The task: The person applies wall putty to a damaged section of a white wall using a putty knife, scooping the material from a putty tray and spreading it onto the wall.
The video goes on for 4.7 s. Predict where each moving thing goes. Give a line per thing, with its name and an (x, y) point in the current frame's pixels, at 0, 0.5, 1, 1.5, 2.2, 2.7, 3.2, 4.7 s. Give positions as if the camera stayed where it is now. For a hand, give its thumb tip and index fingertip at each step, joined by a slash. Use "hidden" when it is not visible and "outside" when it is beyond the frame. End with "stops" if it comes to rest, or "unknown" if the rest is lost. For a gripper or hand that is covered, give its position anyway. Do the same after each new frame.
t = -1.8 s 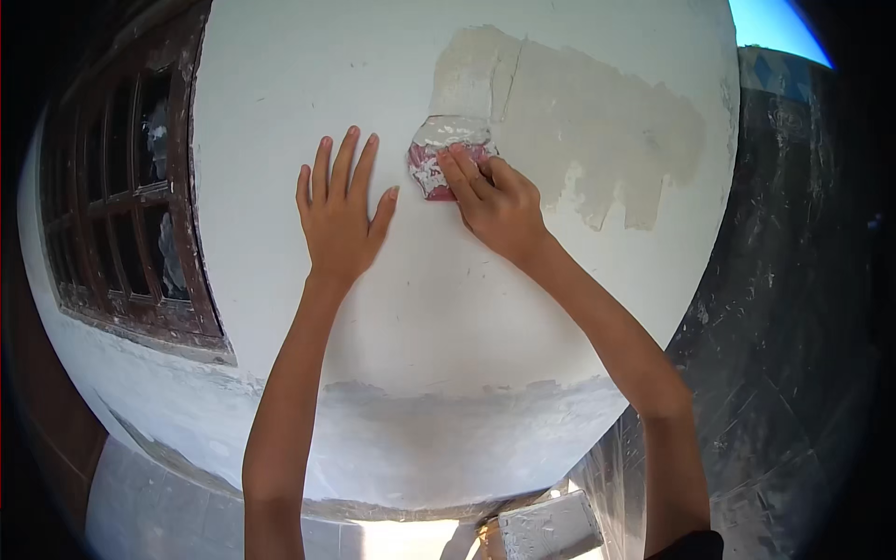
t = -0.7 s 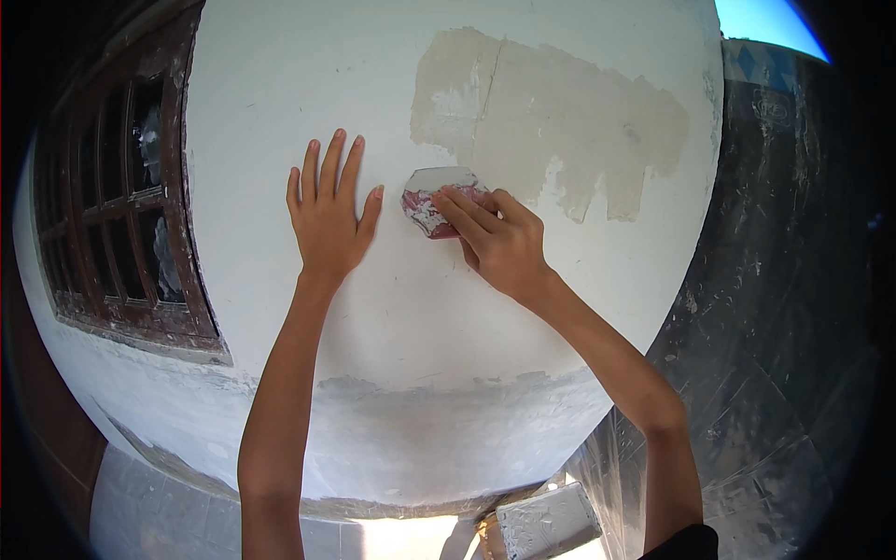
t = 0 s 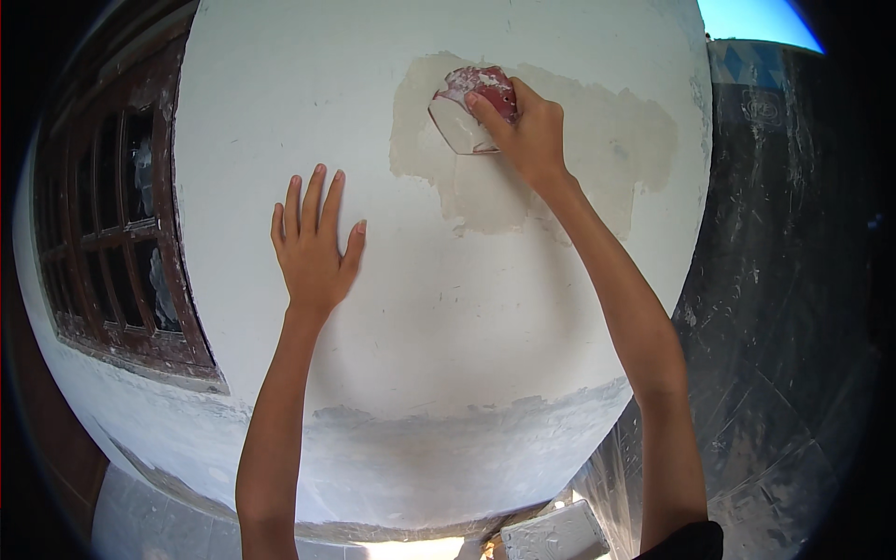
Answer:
red plastic putty knife: (470, 109) (460, 111) (571, 78) (538, 67) (562, 99) (453, 135) (569, 114) (595, 107)
right hand: (476, 98)/(503, 105) (468, 89)/(489, 103) (571, 62)/(586, 93) (541, 52)/(561, 77) (567, 84)/(585, 111) (462, 116)/(490, 136) (582, 99)/(585, 130) (605, 94)/(603, 126)

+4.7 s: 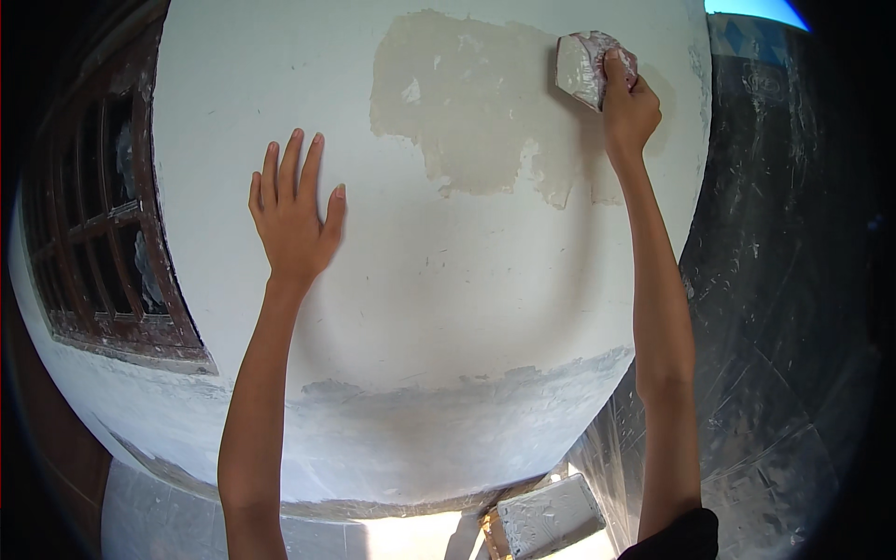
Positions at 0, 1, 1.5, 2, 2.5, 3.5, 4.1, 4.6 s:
red plastic putty knife: (592, 69) (428, 93) (601, 72) (531, 50) (442, 92) (546, 85) (520, 98) (464, 67)
right hand: (603, 55)/(600, 88) (440, 74)/(476, 98) (611, 57)/(614, 89) (542, 32)/(560, 63) (454, 67)/(480, 97) (560, 67)/(574, 101) (533, 78)/(551, 110) (482, 41)/(501, 72)

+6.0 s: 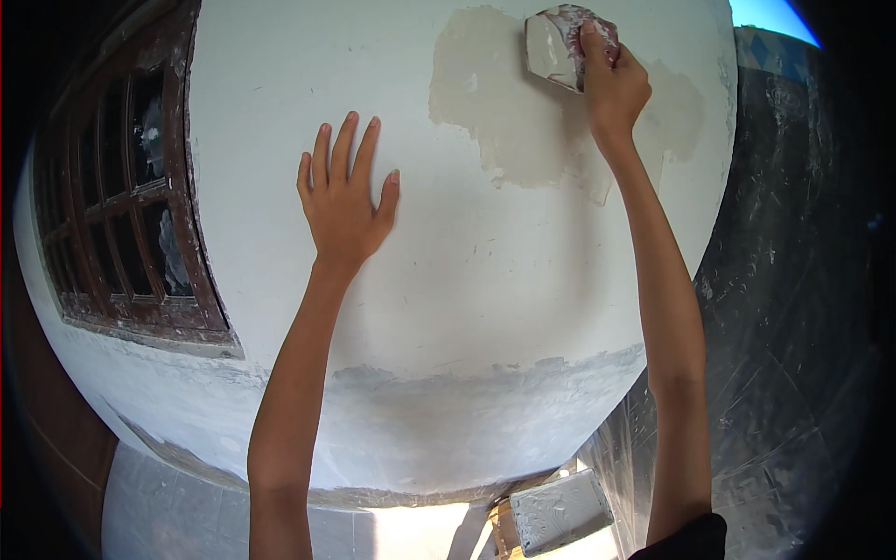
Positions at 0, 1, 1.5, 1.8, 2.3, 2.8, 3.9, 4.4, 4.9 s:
red plastic putty knife: (566, 46) (538, 108) (592, 179) (597, 272) (609, 407) (582, 496) (553, 509) (564, 543) (556, 537)
right hand: (583, 28)/(589, 63) (549, 86)/(555, 122) (616, 161)/(607, 189) (622, 255)/(610, 268) (626, 389)/(618, 400) (587, 490)/(587, 488) (560, 511)/(558, 510) (567, 546)/(563, 543) (559, 534)/(555, 530)

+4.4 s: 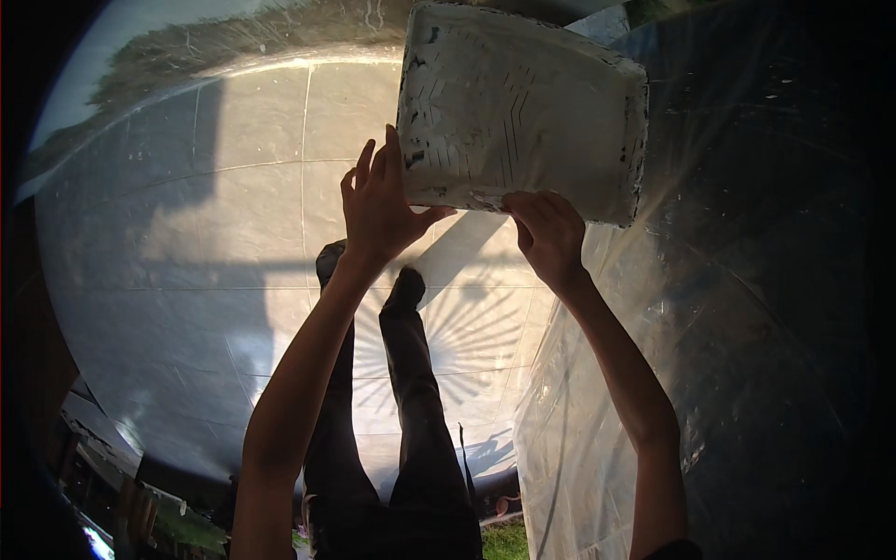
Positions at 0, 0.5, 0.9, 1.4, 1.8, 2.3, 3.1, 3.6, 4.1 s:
red plastic putty knife: (512, 200) (500, 174) (504, 170) (534, 155) outside hidden hidden hidden hidden
left hand: (447, 211)/(388, 129) (454, 209)/(393, 125) (454, 209)/(393, 125) (437, 194)/(390, 109) unknown
right hand: (515, 211)/(510, 200) (511, 169)/(507, 156) (501, 155)/(494, 143) (535, 115)/(522, 119) unknown

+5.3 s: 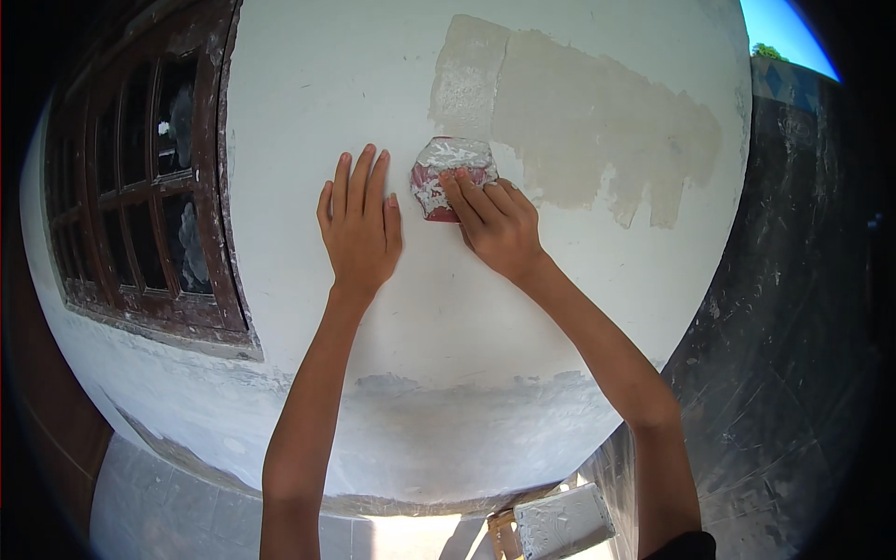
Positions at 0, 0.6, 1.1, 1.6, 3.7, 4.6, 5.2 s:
red plastic putty knife: (451, 176) (469, 56) (472, 175) (503, 117) (562, 68) (587, 54) (631, 89)
right hand: (468, 198)/(446, 174) (504, 75)/(484, 49) (487, 198)/(467, 175) (511, 112)/(517, 121) (573, 57)/(577, 81) (598, 46)/(594, 64) (632, 79)/(632, 111)

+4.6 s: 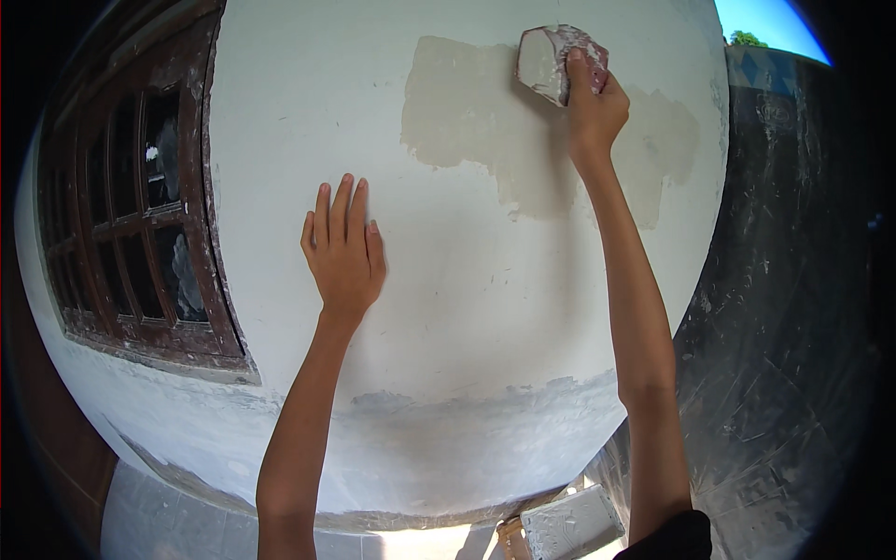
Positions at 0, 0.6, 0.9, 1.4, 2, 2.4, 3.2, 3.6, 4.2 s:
red plastic putty knife: (559, 63) (606, 94) (472, 122) (605, 114) (581, 116) (503, 111) (519, 88) (503, 109) (573, 121)
right hand: (569, 54)/(567, 73) (606, 84)/(609, 116) (491, 102)/(507, 135) (616, 101)/(609, 128) (588, 104)/(593, 135) (511, 95)/(533, 121) (525, 75)/(548, 95) (519, 92)/(519, 124) (589, 109)/(574, 136)

